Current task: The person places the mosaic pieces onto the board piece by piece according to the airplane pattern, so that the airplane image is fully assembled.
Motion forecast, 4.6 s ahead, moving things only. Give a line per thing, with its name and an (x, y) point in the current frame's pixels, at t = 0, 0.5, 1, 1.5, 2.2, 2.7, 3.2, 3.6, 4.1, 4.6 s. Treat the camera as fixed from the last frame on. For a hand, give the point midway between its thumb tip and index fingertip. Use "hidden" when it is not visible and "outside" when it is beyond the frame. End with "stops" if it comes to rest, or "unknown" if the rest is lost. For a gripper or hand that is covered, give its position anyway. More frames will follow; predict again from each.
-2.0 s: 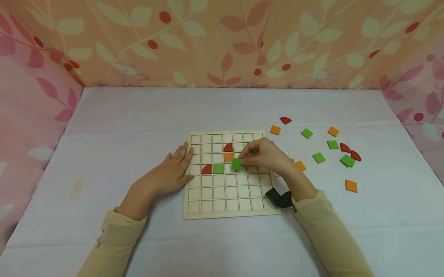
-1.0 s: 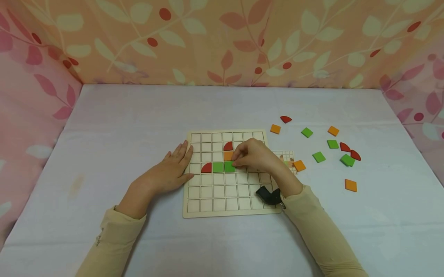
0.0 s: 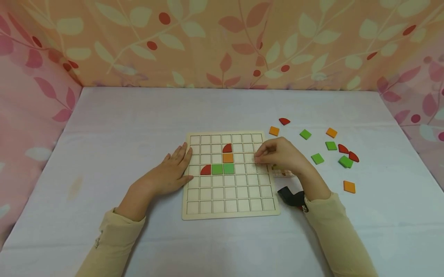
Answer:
green square tile: (317, 158) (317, 159) (317, 159) (317, 159) (317, 158) (316, 160) (313, 157) (304, 157) (292, 158) (275, 158)
right hand: (256, 160) (289, 157) (312, 153) (321, 155) (318, 158) (319, 158) (315, 155) (307, 155) (296, 156) (278, 157)

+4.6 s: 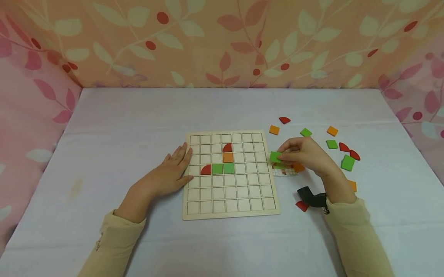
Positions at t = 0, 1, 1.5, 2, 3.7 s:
green square tile: (275, 157) (242, 166) stops
right hand: (278, 156) (244, 165) (242, 167) (243, 166) (279, 158)

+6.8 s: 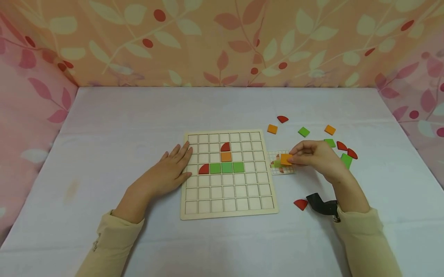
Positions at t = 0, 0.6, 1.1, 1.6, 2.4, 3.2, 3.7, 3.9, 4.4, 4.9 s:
orange square tile: (286, 159) (265, 161) (253, 163) (250, 165) stops
right hand: (290, 157) (268, 160) (257, 161) (253, 163) (256, 163) (279, 148) (284, 140) (282, 136) (279, 127) (275, 128)

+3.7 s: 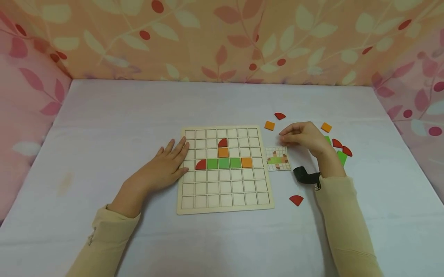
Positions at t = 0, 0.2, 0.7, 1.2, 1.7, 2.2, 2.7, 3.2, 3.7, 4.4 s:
orange square tile: (269, 125) (269, 125) (269, 125) (270, 125) (270, 126) (271, 129) (272, 135) (267, 154) (261, 161) (258, 162)
right hand: (281, 137) (280, 133) (277, 123) (273, 124) (273, 125) (274, 127) (275, 133) (268, 152) (261, 160) (259, 160)

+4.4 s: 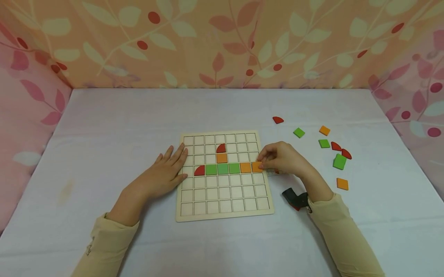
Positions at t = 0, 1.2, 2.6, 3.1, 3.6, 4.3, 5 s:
red quarter-circle tile: (296, 208) (296, 208) (295, 205) (296, 204) (296, 203) (289, 189) (266, 160)
right hand: (258, 165) (276, 154) (291, 208) (295, 208) (295, 206) (288, 189) (265, 159)

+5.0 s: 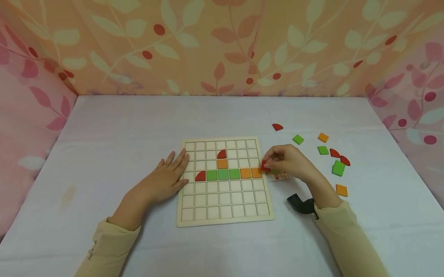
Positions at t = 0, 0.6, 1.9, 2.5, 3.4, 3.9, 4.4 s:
red quarter-circle tile: (266, 166) (255, 162) (252, 163) stops
right hand: (265, 165) (253, 160) (292, 146) (305, 148) (326, 136) (326, 138) unknown

